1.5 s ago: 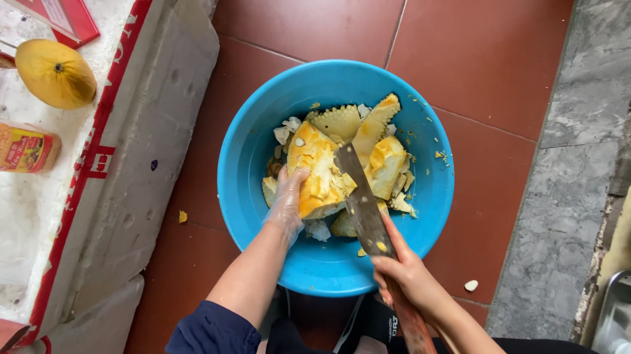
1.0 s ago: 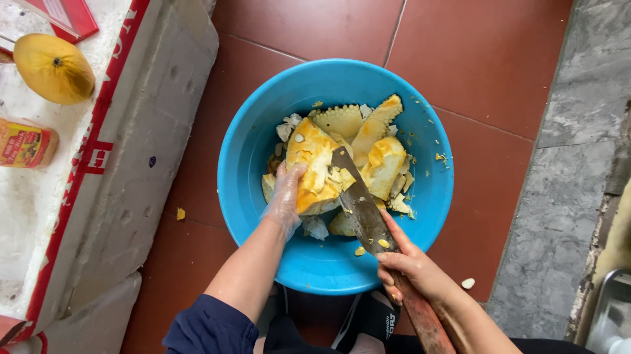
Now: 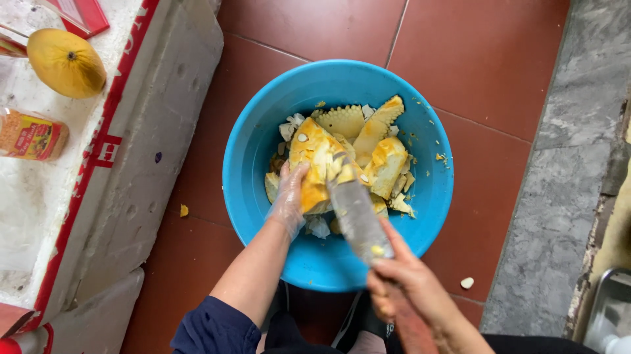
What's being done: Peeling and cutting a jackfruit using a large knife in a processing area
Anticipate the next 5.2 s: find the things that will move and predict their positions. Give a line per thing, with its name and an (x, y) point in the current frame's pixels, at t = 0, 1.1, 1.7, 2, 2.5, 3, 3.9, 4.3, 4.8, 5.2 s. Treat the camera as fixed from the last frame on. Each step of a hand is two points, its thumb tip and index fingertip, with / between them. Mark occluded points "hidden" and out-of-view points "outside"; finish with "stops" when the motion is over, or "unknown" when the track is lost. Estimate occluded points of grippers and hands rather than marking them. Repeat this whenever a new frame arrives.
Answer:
large knife with wooden handle: (373, 244) (417, 227) (391, 248) (368, 250) (360, 251) (343, 210) (355, 221) (346, 172) (348, 162) (352, 159)
large jackfruit chunk: (317, 167) (324, 176) (307, 173) (299, 170) (299, 175) (302, 175) (309, 181) (325, 195) (328, 212) (325, 215)
left hand: (306, 164)/(289, 162) (316, 176)/(288, 166) (285, 171)/(313, 157) (280, 171)/(312, 158) (285, 180)/(322, 163) (282, 179)/(312, 158) (297, 174)/(322, 154) (311, 196)/(333, 190) (323, 196)/(341, 185) (333, 203)/(346, 187)
right hand: (378, 265)/(382, 216) (417, 265)/(426, 217) (416, 310)/(410, 267) (393, 305)/(391, 278) (377, 300)/(381, 273) (370, 267)/(367, 276) (372, 278)/(374, 273) (376, 240)/(385, 254) (387, 241)/(385, 243) (392, 236)/(384, 247)

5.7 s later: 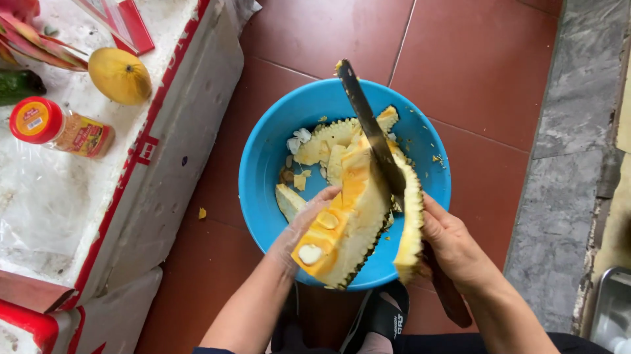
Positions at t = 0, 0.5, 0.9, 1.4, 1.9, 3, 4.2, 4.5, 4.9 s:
large knife with wooden handle: (396, 182) (380, 200) (410, 235) (344, 182) (391, 203) (440, 238) (385, 246) (380, 228) (378, 230)
large jackfruit chunk: (350, 216) (341, 219) (322, 229) (349, 244) (334, 232) (344, 216) (338, 197) (338, 187) (336, 188)
left hand: (338, 199)/(354, 198) (328, 219)/(351, 190) (320, 212)/(342, 194) (296, 211)/(318, 202) (287, 213)/(310, 208) (329, 177)/(348, 188) (313, 176)/(333, 183) (314, 169)/(325, 159) (340, 205)/(324, 162)
right hand: (416, 214)/(400, 187) (384, 218)/(375, 179) (427, 261)/(422, 208) (373, 209)/(371, 179) (407, 221)/(402, 185) (442, 278)/(442, 234) (411, 281)/(402, 249) (406, 263)/(395, 235) (403, 270)/(394, 240)

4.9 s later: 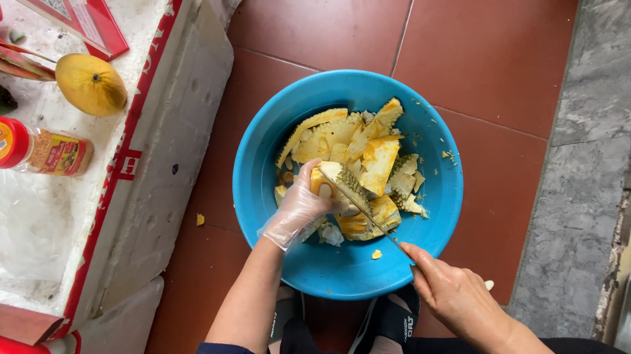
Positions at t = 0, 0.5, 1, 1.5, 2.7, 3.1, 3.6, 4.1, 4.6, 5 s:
large knife with wooden handle: (385, 232) (385, 236) (364, 220) (391, 231) (354, 214) (361, 218) (354, 221) (404, 219) (403, 214) (386, 194)
large jackfruit chunk: (338, 189) (337, 188) (332, 189) (336, 189) (332, 202) (325, 200) (325, 204) (339, 203) (343, 203) (337, 201)
left hand: (343, 208)/(324, 160) (340, 209)/(319, 161) (344, 207)/(320, 173) (340, 204)/(321, 164) (321, 195)/(313, 172) (313, 209)/(303, 177) (325, 201)/(290, 171) (328, 183)/(328, 171) (329, 180)/(327, 169) (333, 196)/(320, 169)
right hand: (412, 274)/(403, 242) (415, 279)/(409, 245) (397, 258)/(385, 234) (423, 270)/(414, 260) (379, 241)/(372, 234) (384, 247)/(377, 243) (367, 237)/(368, 231) (438, 248)/(430, 233) (427, 237)/(421, 227) (396, 208)/(398, 207)

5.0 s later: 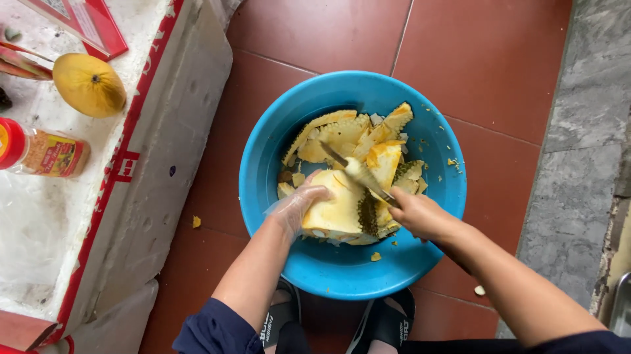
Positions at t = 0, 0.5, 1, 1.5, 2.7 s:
large knife with wooden handle: (386, 198) (414, 226) (397, 195) (407, 198) (442, 260)
large jackfruit chunk: (337, 205) (337, 202) (332, 191) (340, 209) (352, 207)
left hand: (333, 199)/(321, 172) (326, 199)/(326, 183) (320, 209)/(323, 198) (319, 222)/(324, 219) (337, 190)/(341, 190)
right hand: (396, 211)/(398, 211) (437, 258)/(441, 250) (420, 217)/(414, 207) (435, 224)/(433, 218) (483, 306)/(476, 274)

